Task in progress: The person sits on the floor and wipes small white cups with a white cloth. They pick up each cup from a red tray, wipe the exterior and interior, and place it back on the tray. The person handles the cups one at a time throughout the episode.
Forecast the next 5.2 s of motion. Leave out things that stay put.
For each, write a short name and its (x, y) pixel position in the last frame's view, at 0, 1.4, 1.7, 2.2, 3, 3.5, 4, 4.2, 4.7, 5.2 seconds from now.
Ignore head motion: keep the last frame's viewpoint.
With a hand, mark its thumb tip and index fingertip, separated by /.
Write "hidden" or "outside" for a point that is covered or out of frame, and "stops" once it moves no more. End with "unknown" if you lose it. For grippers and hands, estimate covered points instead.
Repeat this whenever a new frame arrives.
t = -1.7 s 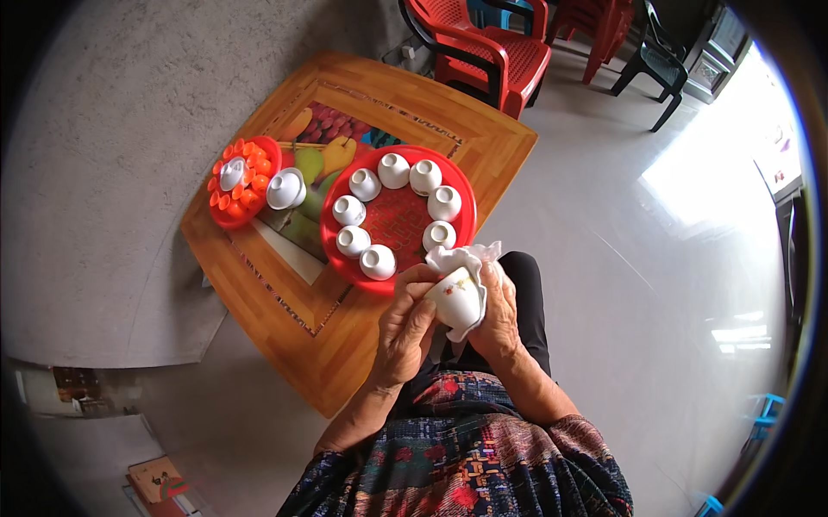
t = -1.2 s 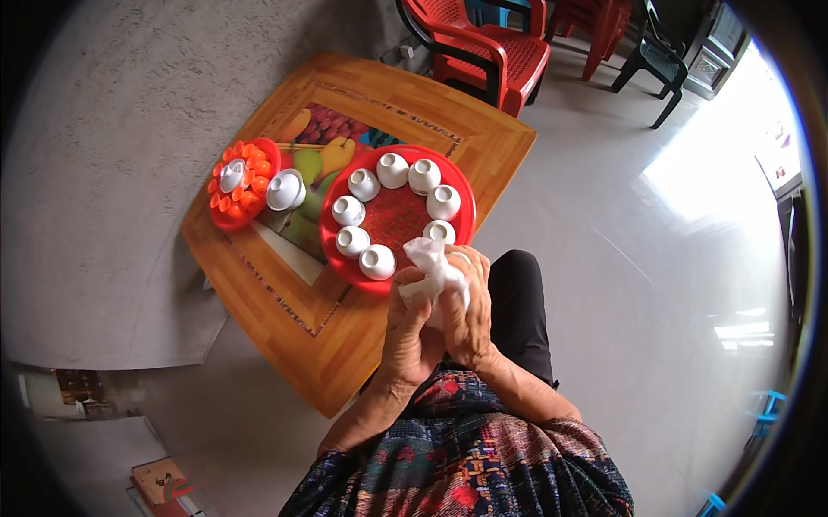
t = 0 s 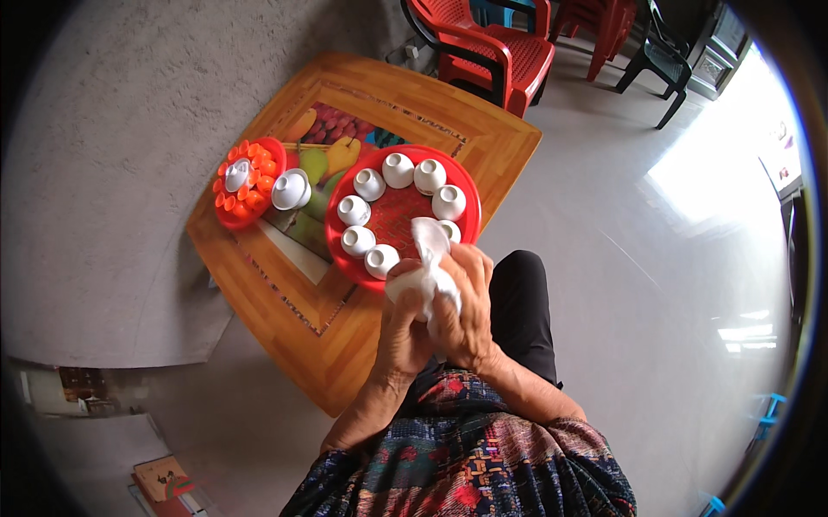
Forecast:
white cup with floral print: (422, 295) (425, 288) (411, 289) (404, 310) (402, 308) (415, 311) (416, 319) (414, 313) (419, 334) (412, 297)
white cloth: (430, 269) (466, 276) (440, 307) (415, 321) (420, 322) (439, 301) (427, 298) (430, 325) (432, 321) (434, 317)
left hand: (405, 291)/(418, 263) (447, 318)/(415, 256) (417, 303)/(414, 262) (381, 288)/(407, 280) (377, 285)/(400, 280) (398, 289)/(412, 283) (408, 301)/(411, 278) (398, 286)/(401, 287) (416, 306)/(426, 298) (414, 304)/(406, 274)
right hand: (424, 300)/(427, 264) (466, 289)/(459, 262) (445, 323)/(432, 292) (436, 333)/(412, 311) (430, 329)/(409, 307) (424, 304)/(436, 279) (423, 306)/(429, 285) (420, 318)/(427, 307) (431, 312)/(433, 299) (426, 293)/(427, 307)

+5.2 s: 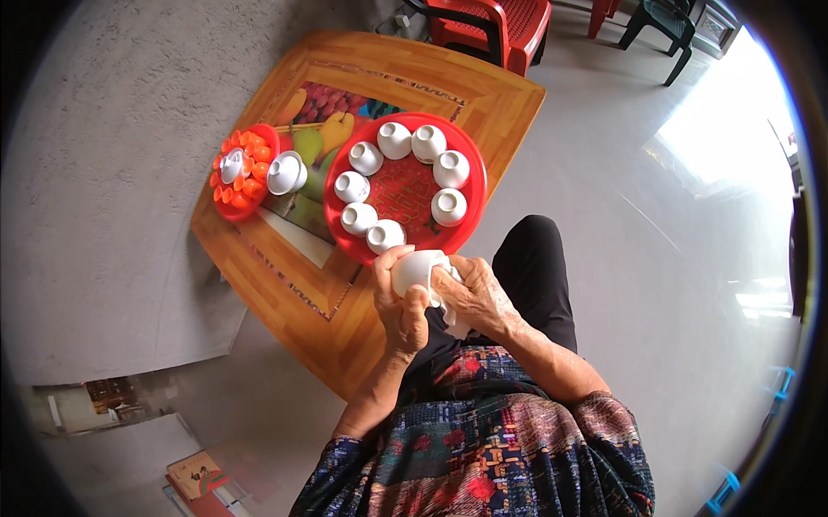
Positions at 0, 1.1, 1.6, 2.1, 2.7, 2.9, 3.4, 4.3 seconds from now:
white cup with floral print: (417, 275) (417, 289) (427, 280) (429, 302) (423, 299) (413, 288) (415, 291) (423, 296)
white cloth: (444, 295) (443, 277) (450, 281) (445, 282) (440, 284) (462, 272) (442, 279) hidden
left hand: (418, 283)/(409, 251) (418, 278)/(419, 268) (418, 274)/(425, 250) (407, 261)/(434, 280) (384, 262)/(427, 278) (375, 256)/(416, 274) (378, 262)/(416, 271) (399, 270)/(426, 278)
right hand: (432, 269)/(435, 284) (430, 283)/(448, 279) (436, 273)/(451, 275) (438, 283)/(450, 276) (441, 293)/(453, 280) (450, 278)/(455, 255) (446, 299)/(453, 263) (438, 312)/(426, 299)

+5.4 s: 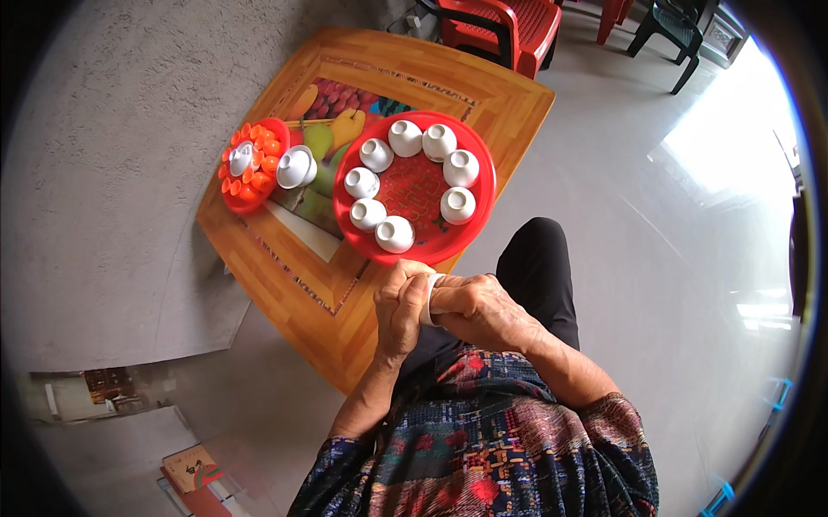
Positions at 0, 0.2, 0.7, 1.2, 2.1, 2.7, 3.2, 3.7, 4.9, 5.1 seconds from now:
white cup with floral print: (427, 297) (420, 296) (428, 289) (435, 283) (420, 262) (440, 281) (436, 282) (465, 302) (414, 267) (430, 268)
white cloth: hidden (438, 311) (427, 299) (453, 252) (452, 281) (475, 264) (451, 301) (479, 265) (445, 292) (467, 261)
left hand: (414, 273)/(430, 277) (399, 269)/(426, 270) (405, 273)/(436, 271) (378, 257)/(427, 253) (377, 250)/(422, 237) (414, 272)/(441, 253) (480, 314)/(440, 258) (485, 322)/(447, 262) (372, 270)/(430, 250) (390, 277)/(421, 248)
right hand: (441, 314)/(435, 311) (446, 322)/(425, 313) (431, 302)/(425, 277) (453, 262)/(451, 242) (447, 291)/(453, 267) (468, 260)/(462, 249) (453, 303)/(447, 284) (470, 269)/(464, 258) (441, 296)/(445, 281) (460, 267)/(458, 242)

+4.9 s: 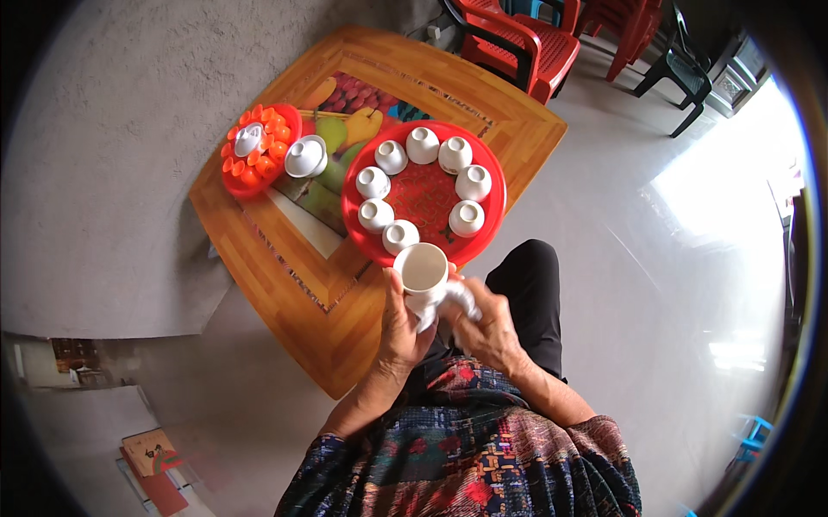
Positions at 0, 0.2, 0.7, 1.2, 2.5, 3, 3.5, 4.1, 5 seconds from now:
white cup with floral print: (422, 273) (437, 276) (440, 289) (436, 288) (453, 316) (446, 296) (463, 300) (454, 295) (445, 294)
white cloth: (449, 301) (474, 273) (475, 279) (459, 284) (446, 283) (445, 278) (469, 264) (474, 267) (459, 284)
left hand: (381, 272)/(438, 259) (398, 280)/(428, 255) (417, 279)/(433, 260) (431, 283)/(447, 269) (435, 292)/(446, 280) (448, 297)/(458, 286) (455, 316)/(460, 284) (438, 315)/(448, 290) (457, 318)/(451, 280)
right hand: (445, 304)/(450, 290) (467, 278)/(468, 254) (465, 272)/(467, 248) (444, 311)/(440, 275) (454, 279)/(440, 272) (456, 285)/(445, 262) (482, 262)/(457, 255) (489, 263)/(456, 248) (461, 299)/(447, 271)

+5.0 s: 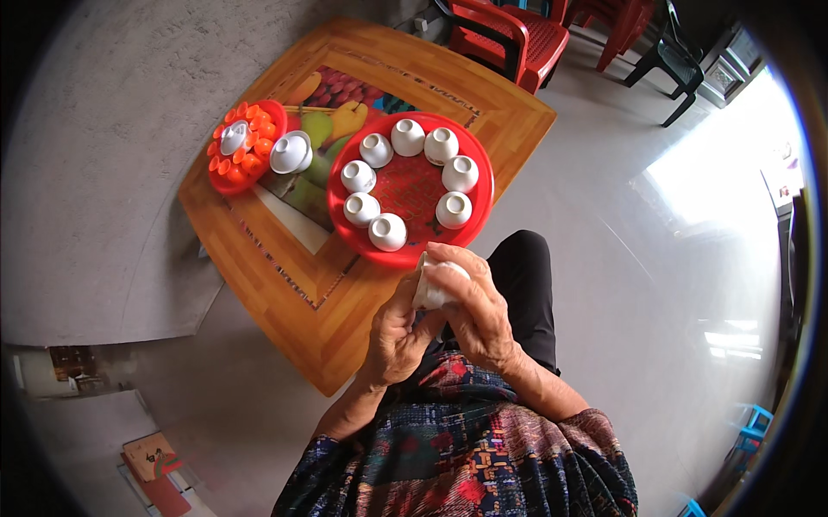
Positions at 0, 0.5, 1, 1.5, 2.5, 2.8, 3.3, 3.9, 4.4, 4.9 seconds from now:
white cup with floral print: (433, 287) (455, 296) (448, 297) (435, 302) (403, 305) (417, 307) (412, 294) (414, 285) stops
white cloth: (446, 277) (462, 262) (452, 263) (461, 303) (428, 292) (440, 288) (437, 283) (450, 290) (433, 281) (447, 285)
left hand: (446, 312)/(439, 272) (459, 321)/(457, 278) (455, 324)/(446, 276) (443, 326)/(438, 297) (421, 321)/(410, 302) (426, 326)/(423, 294) (430, 311)/(427, 282) (377, 271)/(412, 255) (394, 270)/(422, 255) (404, 280)/(423, 258)
right hand: (449, 293)/(433, 264) (480, 260)/(447, 251) (467, 260)/(435, 258) (455, 271)/(433, 270) (432, 308)/(424, 272) (441, 283)/(426, 258) (440, 297)/(428, 267) (450, 274)/(437, 259) (431, 298)/(427, 264) (446, 287)/(445, 255)

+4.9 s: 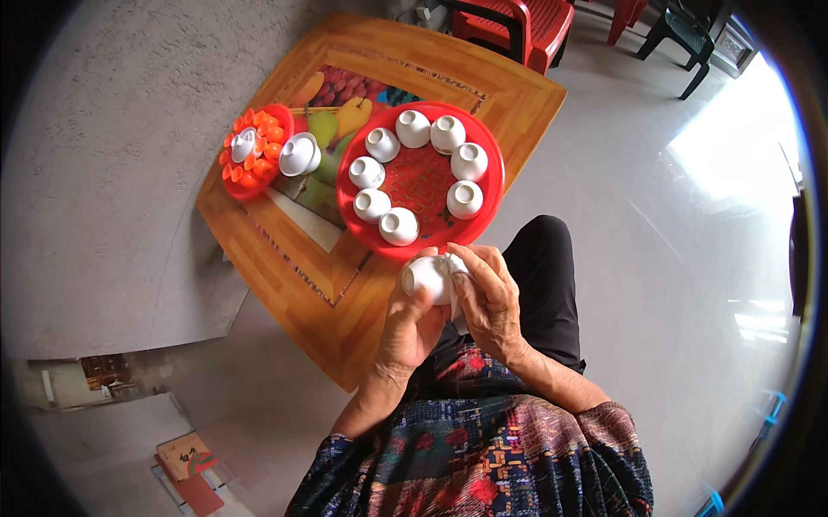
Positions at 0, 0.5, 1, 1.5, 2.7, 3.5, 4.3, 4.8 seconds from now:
white cup with floral print: (426, 279) (412, 242) (437, 224) stops
white cloth: (457, 279) (480, 261) (485, 260) (487, 255) (478, 258) (473, 267) (483, 242) (452, 273)
white gaiwan lid: (298, 154) (298, 154) (298, 154) (298, 154) (328, 249) (311, 252) (455, 272) (445, 293)
white gaiwan bowl: (305, 159) (305, 159) (305, 159) (305, 159) (332, 248) (326, 254) stops
left hand: (412, 276)/(432, 252) (440, 254)/(400, 219) (461, 234)/(428, 205) (443, 226)/(382, 192) (354, 258)/(314, 235) (323, 259)/(302, 247) (438, 281)/(448, 256) (451, 311)/(457, 289)
right hand: (457, 281)/(453, 249) (486, 260)/(480, 239) (491, 256)/(485, 238) (491, 254)/(486, 239) (480, 257)/(475, 241) (478, 264)/(471, 249) (478, 238)/(465, 229) (446, 308)/(422, 293)

